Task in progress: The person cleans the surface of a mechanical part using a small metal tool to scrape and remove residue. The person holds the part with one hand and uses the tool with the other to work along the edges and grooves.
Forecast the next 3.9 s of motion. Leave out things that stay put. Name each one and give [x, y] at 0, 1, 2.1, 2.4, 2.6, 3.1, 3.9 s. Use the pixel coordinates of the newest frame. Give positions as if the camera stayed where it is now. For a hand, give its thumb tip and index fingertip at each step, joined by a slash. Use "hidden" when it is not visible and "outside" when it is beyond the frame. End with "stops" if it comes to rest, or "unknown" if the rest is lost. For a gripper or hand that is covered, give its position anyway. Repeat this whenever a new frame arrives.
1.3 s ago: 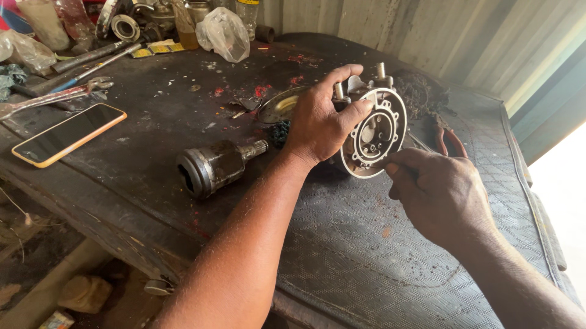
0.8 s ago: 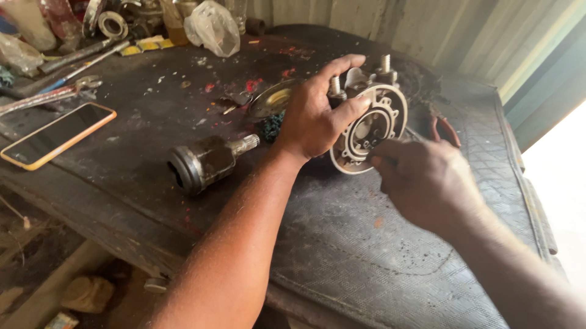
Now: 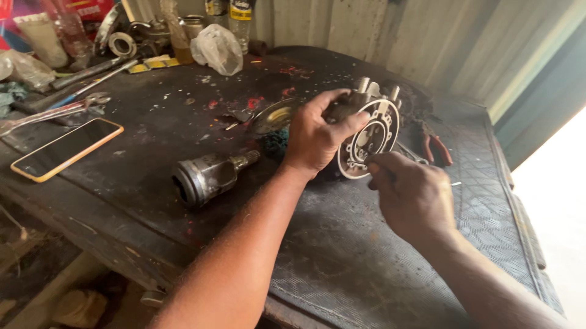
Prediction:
round metal housing with studs: [366, 136] [358, 143] [377, 119] [383, 176] [344, 163] [333, 182] [333, 182]
small thin metal scraping tool: [364, 164] [352, 171] hidden hidden hidden hidden hidden
left hand: [362, 116]/[354, 97] [366, 115]/[360, 90] [389, 130]/[379, 91] [395, 190]/[395, 142] [314, 132]/[300, 118] [311, 279]/[283, 235] outside/[272, 258]
right hand: [371, 165]/[366, 160] [360, 177]/[354, 171] [482, 129]/[474, 134] [483, 133]/[476, 126] [445, 145]/[460, 140] [408, 154]/[404, 151] [405, 150]/[400, 147]

